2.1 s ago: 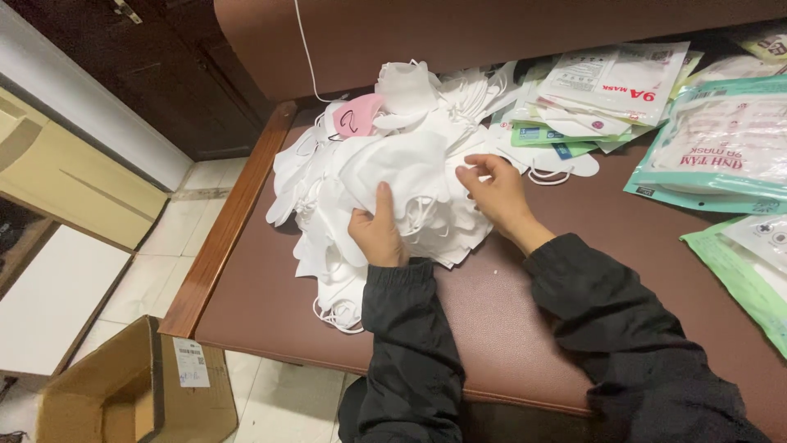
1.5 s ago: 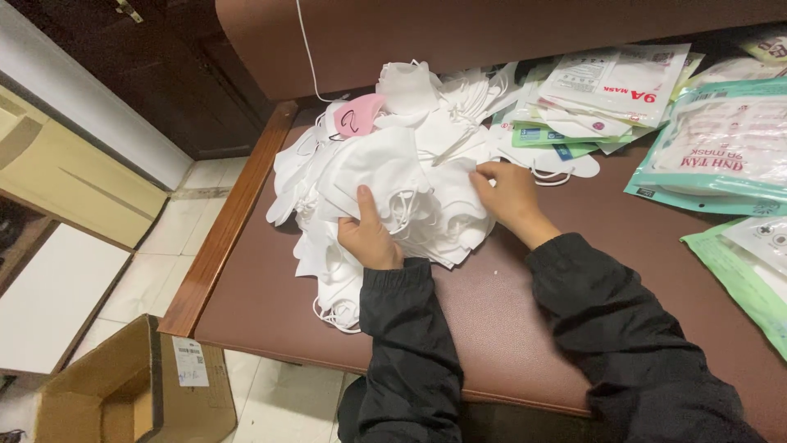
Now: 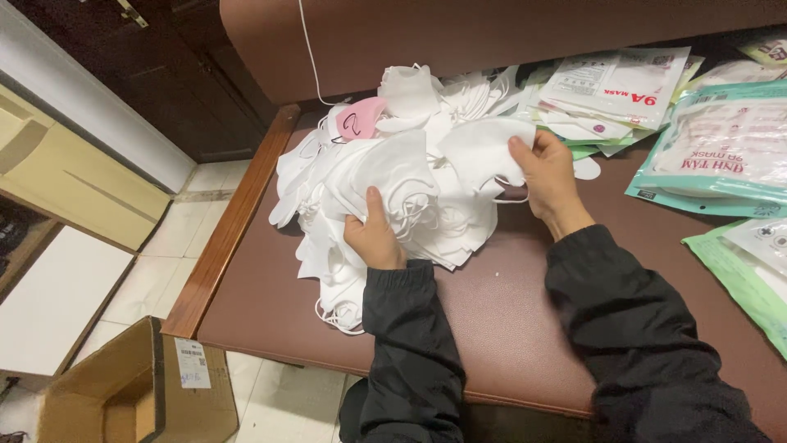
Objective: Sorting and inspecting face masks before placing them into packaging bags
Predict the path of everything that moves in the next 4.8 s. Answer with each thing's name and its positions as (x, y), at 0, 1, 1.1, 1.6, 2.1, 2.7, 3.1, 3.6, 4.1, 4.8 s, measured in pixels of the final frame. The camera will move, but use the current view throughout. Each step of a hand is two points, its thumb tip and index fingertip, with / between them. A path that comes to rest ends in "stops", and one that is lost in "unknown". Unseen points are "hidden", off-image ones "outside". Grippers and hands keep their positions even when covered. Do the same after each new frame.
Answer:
stack of white face masks: (393, 181) (410, 182) (410, 181) (409, 181) (406, 183) (423, 191) (421, 190) (406, 183) (397, 182) (416, 186)
white face mask: hidden (475, 181) (475, 181) (474, 181) (476, 172) (441, 180) hidden hidden hidden hidden
white face mask: hidden hidden hidden hidden hidden hidden hidden (468, 172) (469, 166) (434, 171)
left hand: (370, 196)/(366, 200) (390, 181)/(379, 183) (390, 181)/(379, 184) (389, 181)/(377, 183) (388, 181)/(377, 188) (406, 177)/(397, 183) (408, 190)/(391, 191) (402, 192)/(378, 189) (391, 190)/(368, 187) (416, 178)/(394, 175)
right hand: (511, 138)/(517, 136) (488, 197)/(491, 184) (485, 197)/(493, 182) (484, 196)/(494, 178) (510, 157)/(511, 152) (473, 165)/(475, 162) (473, 199)/(487, 171) (475, 200)/(489, 174) (499, 168)/(503, 163) (469, 166)/(475, 163)

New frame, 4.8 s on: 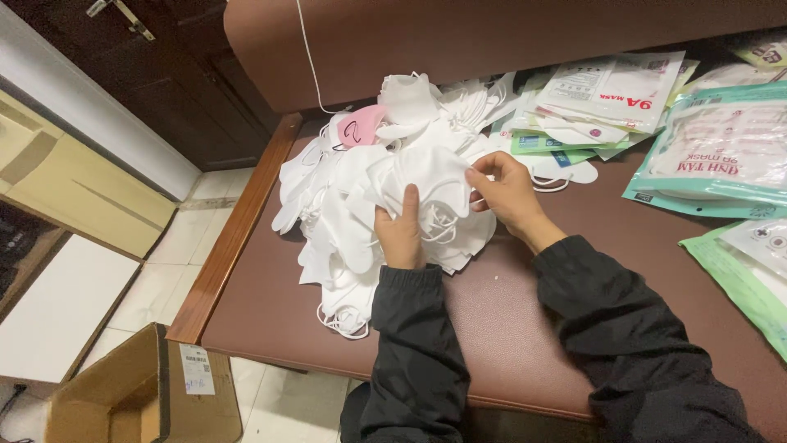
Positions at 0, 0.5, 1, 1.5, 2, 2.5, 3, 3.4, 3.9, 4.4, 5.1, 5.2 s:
stack of white face masks: (416, 191) (410, 195) (410, 193) (421, 198) (388, 191) (417, 198) (417, 198) (416, 197) (413, 200) (422, 209) (425, 204) (432, 207)
white face mask: hidden (469, 183) (473, 163) (436, 184) hidden hidden hidden hidden hidden hidden hidden hidden
white face mask: hidden hidden hidden hidden (470, 184) (470, 184) (470, 184) (471, 185) (475, 172) (437, 199) hidden hidden
left hand: (415, 183)/(394, 180) (395, 200)/(376, 183) (397, 201)/(391, 189) (409, 185)/(412, 187) (370, 198)/(361, 196) (398, 200)/(386, 180) (398, 200)/(391, 185) (397, 200)/(390, 185) (399, 195)/(395, 185) (415, 199)/(393, 183) (396, 202)/(356, 185) (411, 200)/(390, 181)
right hand: (467, 170)/(473, 168) (475, 201)/(493, 174) (503, 161)/(506, 157) (462, 177)/(471, 167) (481, 201)/(476, 163) (474, 206)/(487, 182) (476, 206)/(487, 182) (483, 201)/(482, 192) (492, 161)/(494, 140) (457, 184)/(460, 148) (475, 223)/(467, 161) (475, 253)/(458, 190)

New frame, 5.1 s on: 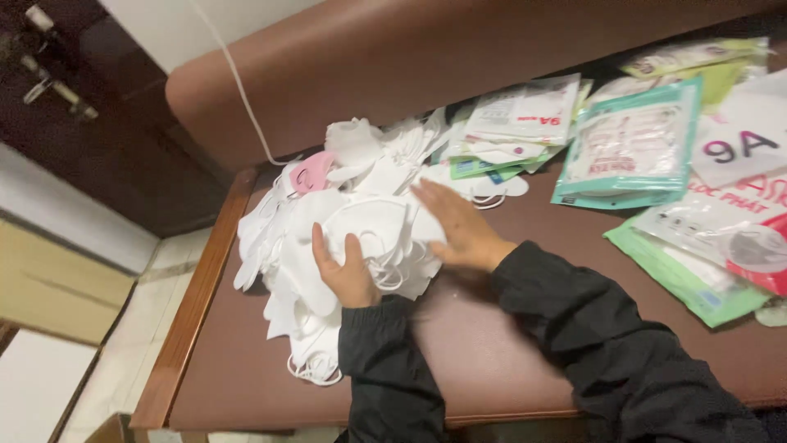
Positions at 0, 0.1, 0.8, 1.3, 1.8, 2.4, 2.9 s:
stack of white face masks: (381, 236) (388, 238) (445, 250) (446, 245) (449, 250) (440, 253) (463, 238)
left hand: (353, 237)/(313, 227) (367, 234)/(345, 218) (459, 274)/(446, 246) (456, 266)/(415, 213) (470, 268)/(414, 215) (448, 256)/(397, 220) (490, 261)/(432, 193)
right hand: (430, 248)/(412, 192) (436, 276)/(408, 220) (460, 273)/(461, 235) (454, 261)/(450, 226) (452, 272)/(438, 239) (453, 273)/(444, 233) (460, 269)/(454, 217)

